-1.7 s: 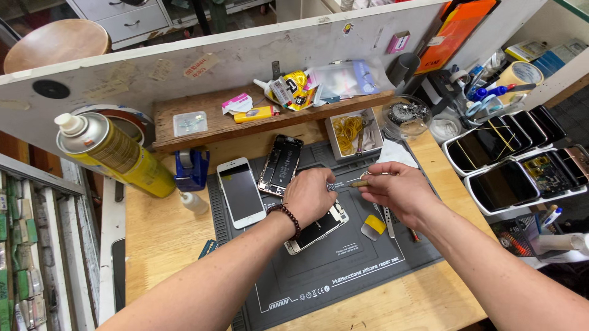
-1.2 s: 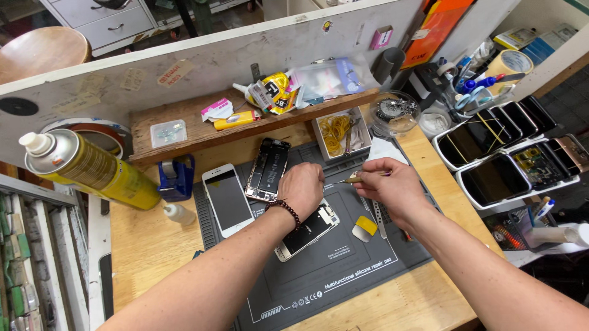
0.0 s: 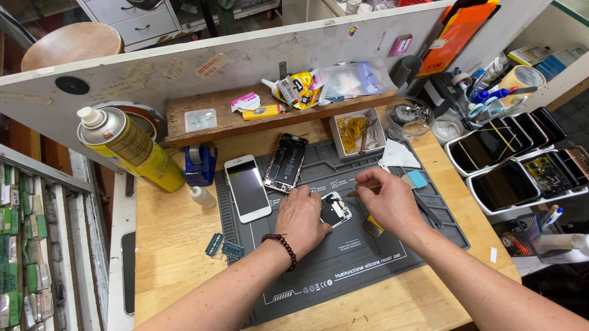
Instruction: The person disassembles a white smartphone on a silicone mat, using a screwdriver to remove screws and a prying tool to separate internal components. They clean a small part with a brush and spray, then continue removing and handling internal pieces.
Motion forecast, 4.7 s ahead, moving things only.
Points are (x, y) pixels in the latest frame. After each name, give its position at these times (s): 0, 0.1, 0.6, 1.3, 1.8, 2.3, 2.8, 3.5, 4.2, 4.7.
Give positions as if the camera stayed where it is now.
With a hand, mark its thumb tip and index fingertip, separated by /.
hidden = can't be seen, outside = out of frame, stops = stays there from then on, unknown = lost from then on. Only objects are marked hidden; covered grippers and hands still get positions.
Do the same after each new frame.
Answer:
gold precision screwdriver: (357, 192) (356, 192) (351, 192) hidden hidden hidden (356, 187) (364, 175) (367, 175) (372, 173)
left hand: (329, 231)/(317, 206) (329, 231)/(317, 207) (329, 231)/(317, 207) (327, 230)/(317, 203) (328, 229)/(317, 205) (330, 231)/(318, 208) (330, 231)/(316, 204) (335, 178)/(335, 180) (332, 179)/(337, 170) (338, 176)/(339, 174)
right hand: (359, 188)/(359, 181) (359, 188)/(359, 181) (355, 185)/(353, 178) (334, 183)/(322, 174) (341, 188)/(333, 178) (346, 186)/(351, 178) (360, 187)/(356, 174) (371, 172)/(371, 168) (372, 172)/(373, 167) (377, 172)/(379, 168)

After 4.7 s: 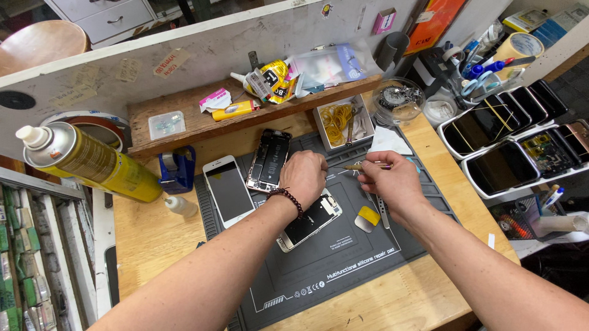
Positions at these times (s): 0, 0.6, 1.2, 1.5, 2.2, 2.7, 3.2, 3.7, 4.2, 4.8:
gold precision screwdriver: (359, 166) (365, 179) (351, 210) (342, 212) (334, 212) (332, 214) hidden hidden hidden (345, 195)
left hand: (323, 172)/(324, 170) (311, 188)/(312, 185) (307, 248)/(292, 220) (306, 249)/(291, 221) (304, 249)/(290, 220) (305, 248)/(290, 222) (305, 248)/(290, 222) (304, 248)/(290, 223) (304, 245)/(290, 218) (309, 243)/(292, 216)
right hand: (364, 165)/(366, 160) (370, 177)/(372, 171) (358, 210)/(353, 198) (349, 211)/(345, 200) (342, 209)/(337, 197) (340, 211)/(336, 199) (327, 206)/(318, 191) (325, 202)/(322, 197) (324, 203)/(319, 194) (349, 192)/(345, 181)

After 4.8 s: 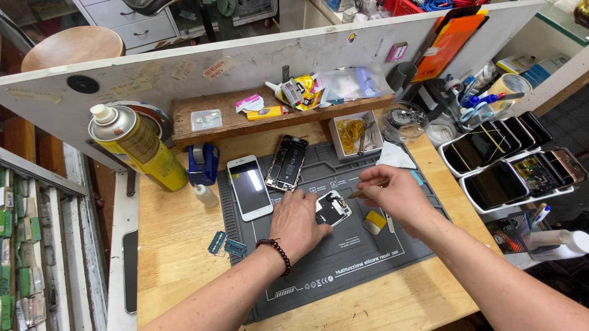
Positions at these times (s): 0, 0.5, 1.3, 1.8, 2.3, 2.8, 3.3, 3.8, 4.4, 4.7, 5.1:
small metal bracket: hidden hidden hidden (347, 204) (339, 177) stops
left hand: (328, 230)/(313, 206) (340, 190)/(340, 190) (332, 223)/(321, 198) (331, 227)/(316, 204) (330, 222)/(316, 200) (331, 231)/(314, 207) (332, 237)/(315, 208) (332, 234)/(316, 207) stops
right hand: (365, 189)/(361, 180) (374, 176)/(374, 171) (345, 207)/(354, 202) (349, 202)/(352, 200) (346, 178)/(347, 171) (360, 191)/(356, 189) (345, 210)/(350, 206) (344, 209)/(344, 203) (348, 183)/(349, 182) (342, 179)/(342, 176) (353, 175)/(348, 173)

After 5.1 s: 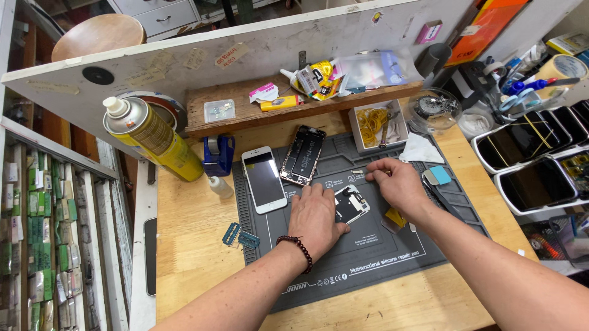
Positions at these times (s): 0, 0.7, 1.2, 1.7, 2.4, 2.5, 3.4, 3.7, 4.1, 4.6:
small black and silver earpiece speaker: hidden hidden hidden (361, 203) (377, 195) (377, 195) (379, 191) hidden hidden hidden
left hand: (348, 230)/(330, 201) (348, 238)/(330, 206) (346, 236)/(328, 205) (345, 236)/(328, 205) (346, 236)/(328, 206) (347, 235)/(328, 205) (347, 236)/(329, 206) (347, 236)/(328, 206) (346, 237)/(328, 206) (364, 224)/(343, 199)
right hand: (373, 170)/(368, 167) (357, 210)/(366, 203) (359, 204)/(367, 202) (363, 206)/(371, 205) (384, 195)/(385, 201) (385, 195)/(385, 199) (382, 197)/(384, 186) (365, 210)/(367, 201) (362, 198)/(366, 196) (387, 177)/(376, 171)

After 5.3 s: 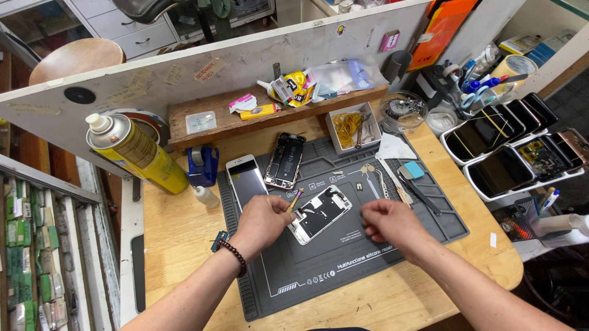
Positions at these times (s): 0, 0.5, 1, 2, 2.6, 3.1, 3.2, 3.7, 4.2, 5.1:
gold precision screwdriver: (294, 202) (322, 196) (369, 219) (366, 206) stops
small black and silver earpiece speaker: (359, 186) (359, 186) (359, 186) (354, 183) (363, 180) (390, 128) (387, 126) (365, 134) (206, 171) (60, 167)
white and teal toothbrush: hidden hidden hidden hidden hidden hidden hidden (464, 85) (255, 157) (71, 107)
left hand: (293, 216)/(289, 214) (322, 210)/(319, 206) (328, 204)/(327, 203) (347, 178)/(354, 177) (360, 174)/(365, 173) (385, 123)/(390, 120) (383, 120)/(390, 117) (359, 130)/(364, 125) (180, 175)/(195, 165) (31, 175)/(45, 162)
right hand: (364, 213)/(359, 216) (338, 205)/(333, 207) (364, 203)/(377, 215) (358, 188)/(353, 176) (394, 161)/(390, 164) (499, 71)/(507, 61) (496, 66)/(502, 63) (456, 93)/(465, 89) (271, 125)/(277, 129) (80, 111)/(67, 100)

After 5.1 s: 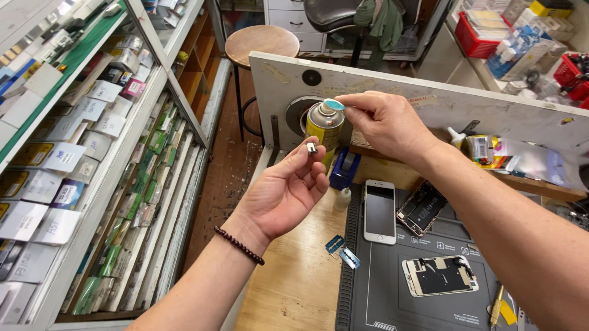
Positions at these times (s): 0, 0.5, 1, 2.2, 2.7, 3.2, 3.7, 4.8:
small black and silver earpiece speaker: (311, 148) (315, 156) (317, 165) (317, 181) (295, 182) (298, 188) (303, 190) (317, 182)
white and teal toothbrush: (339, 106) (331, 108) (331, 107) (339, 172) (323, 164) (326, 168) (330, 172) (331, 105)
left hand: (301, 148)/(311, 142) (303, 156)/(314, 149) (305, 164)/(318, 160) (304, 182)/(313, 174) (285, 183)/(293, 174) (288, 189)/(295, 181) (292, 189)/(300, 183) (307, 180)/(316, 180)
right hand: (345, 112)/(337, 98) (335, 111)/(327, 97) (334, 109)/(328, 96) (353, 194)/(330, 160) (334, 186)/(311, 155) (336, 190)/(313, 163) (341, 192)/(319, 164) (353, 115)/(332, 92)

